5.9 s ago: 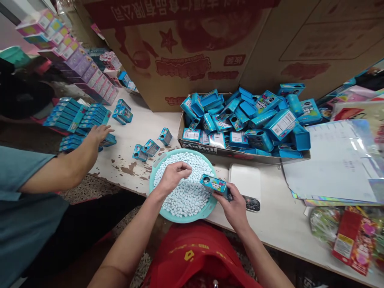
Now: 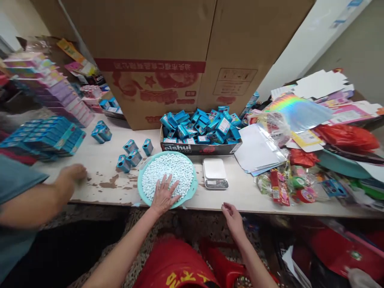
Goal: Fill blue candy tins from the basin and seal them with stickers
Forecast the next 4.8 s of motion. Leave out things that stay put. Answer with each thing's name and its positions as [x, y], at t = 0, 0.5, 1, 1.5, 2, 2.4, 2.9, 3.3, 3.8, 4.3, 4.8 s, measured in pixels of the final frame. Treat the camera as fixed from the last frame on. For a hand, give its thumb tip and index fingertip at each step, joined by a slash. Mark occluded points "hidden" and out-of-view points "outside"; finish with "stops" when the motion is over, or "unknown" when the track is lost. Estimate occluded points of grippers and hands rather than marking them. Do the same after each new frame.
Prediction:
blue candy tin: hidden hidden hidden [228, 129] [213, 163] [204, 189] [192, 172] [181, 172] [179, 170] stops
left hand: [178, 194]/[178, 182] [176, 175]/[176, 170] [173, 166]/[172, 166] [173, 159]/[171, 161] [165, 159]/[167, 161] [166, 161]/[167, 163] [169, 156]/[170, 159] [171, 150]/[171, 153] [169, 149]/[170, 157] [168, 149]/[169, 156] [171, 147]/[173, 150]
right hand: [223, 207]/[223, 205] [234, 137]/[240, 133] [215, 127]/[224, 121] [224, 131]/[231, 123] [228, 153]/[211, 152] [207, 171]/[191, 176] [188, 173]/[192, 168] [176, 174]/[177, 166] [174, 171]/[176, 166] [172, 171]/[174, 166] [174, 170]/[176, 162]

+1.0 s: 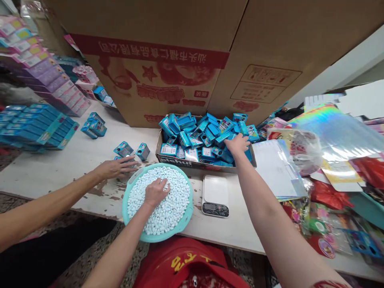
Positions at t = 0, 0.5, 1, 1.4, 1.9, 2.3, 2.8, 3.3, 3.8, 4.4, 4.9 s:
blue candy tin: hidden [245, 158] [216, 203] [198, 239] [186, 213] [171, 208] [169, 206] [168, 206] [171, 203] [174, 204] [183, 209]
left hand: [168, 183]/[166, 181] [167, 178]/[165, 178] [158, 178]/[160, 179] [158, 180]/[159, 183] [161, 181]/[162, 184] [163, 179]/[162, 182] [160, 178]/[161, 187] [158, 179]/[159, 187] [162, 177]/[165, 179] [167, 177]/[169, 178] [180, 190]/[177, 186]
right hand: [226, 141]/[239, 135] [240, 162]/[250, 150] [238, 195]/[216, 185] [207, 210]/[184, 212] [180, 214]/[187, 204] [166, 209]/[169, 199] [162, 209]/[167, 196] [160, 207]/[166, 197] [163, 204]/[168, 193] [169, 208]/[173, 197] [179, 214]/[184, 202]

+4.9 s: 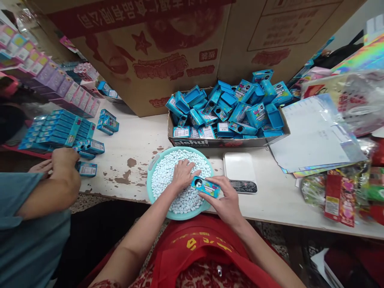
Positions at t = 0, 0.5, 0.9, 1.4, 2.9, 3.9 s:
blue candy tin: [206, 187] [199, 185] [188, 178] [190, 178] [202, 180] [247, 165]
left hand: [198, 170]/[195, 168] [174, 158]/[175, 163] [173, 157]/[171, 158] [175, 155]/[174, 159] [181, 154]/[182, 162] unknown
right hand: [202, 193]/[206, 180] [194, 189]/[198, 178] [181, 183]/[184, 173] [183, 183]/[187, 172] [198, 186]/[203, 172] [234, 176]/[243, 164]

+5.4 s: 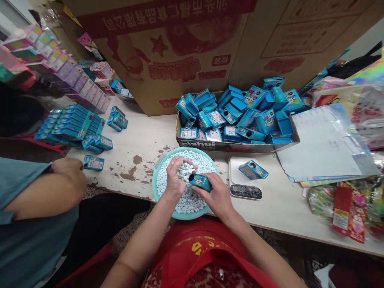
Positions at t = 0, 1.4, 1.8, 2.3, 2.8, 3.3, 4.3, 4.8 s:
blue candy tin: [200, 182] [208, 179] [206, 177] [216, 182] [213, 180] [202, 179] [206, 179] [205, 179]
left hand: [184, 158]/[186, 161] [197, 154]/[197, 159] [201, 155]/[200, 162] [197, 160]/[197, 160] [197, 166]/[194, 169] [185, 154]/[185, 160] [193, 149]/[194, 157] [193, 153]/[193, 160]
right hand: [195, 186]/[198, 177] [203, 182]/[207, 174] [202, 180]/[205, 172] [213, 186]/[218, 176] [210, 184]/[216, 176] [198, 182]/[199, 174] [202, 181]/[205, 173] [201, 182]/[203, 173]

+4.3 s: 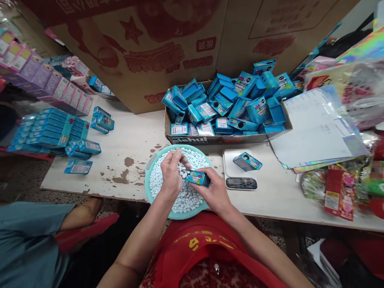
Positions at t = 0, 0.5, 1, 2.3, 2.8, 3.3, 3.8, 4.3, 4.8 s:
blue candy tin: [247, 162] [247, 162] [247, 162] [247, 162] [246, 159] [198, 175] [198, 172] [236, 166] [243, 162]
blue candy tin: [197, 178] [197, 180] [198, 183] [284, 190] stops
left hand: [180, 149]/[183, 158] [180, 153]/[182, 161] [188, 156]/[188, 162] [177, 152]/[179, 158] [181, 152]/[183, 158] [179, 147]/[183, 161] [185, 145]/[187, 157] [190, 155]/[187, 156] [240, 124]/[251, 118]
right hand: [194, 182]/[196, 173] [192, 182]/[194, 173] [193, 187]/[197, 178] [282, 190]/[298, 194] [241, 161]/[248, 155] [194, 178]/[198, 169] [195, 176]/[199, 166] [233, 167]/[239, 161] [244, 165]/[260, 157]

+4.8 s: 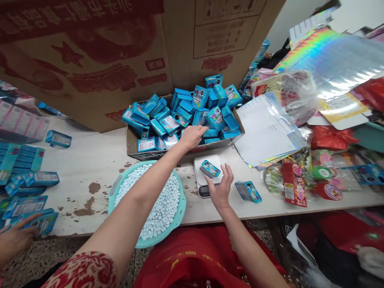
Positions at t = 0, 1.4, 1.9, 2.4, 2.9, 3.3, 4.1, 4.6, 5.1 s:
blue candy tin: [208, 133] [170, 201] [154, 202] [156, 201] [151, 202] [152, 200] [153, 203] [167, 199] [155, 201]
left hand: [200, 136]/[208, 129] [146, 181]/[146, 185] [121, 182]/[125, 182] [124, 179]/[126, 183] [121, 179]/[126, 188] [122, 180]/[128, 187] [119, 179]/[127, 180] [163, 184]/[161, 185] [127, 182]/[130, 187]
right hand: [208, 176]/[220, 166] [162, 206]/[169, 195] [144, 210]/[145, 198] [145, 208]/[147, 196] [144, 208]/[145, 198] [145, 208]/[146, 197] [148, 211]/[150, 199] [161, 205]/[165, 194] [148, 207]/[151, 196]

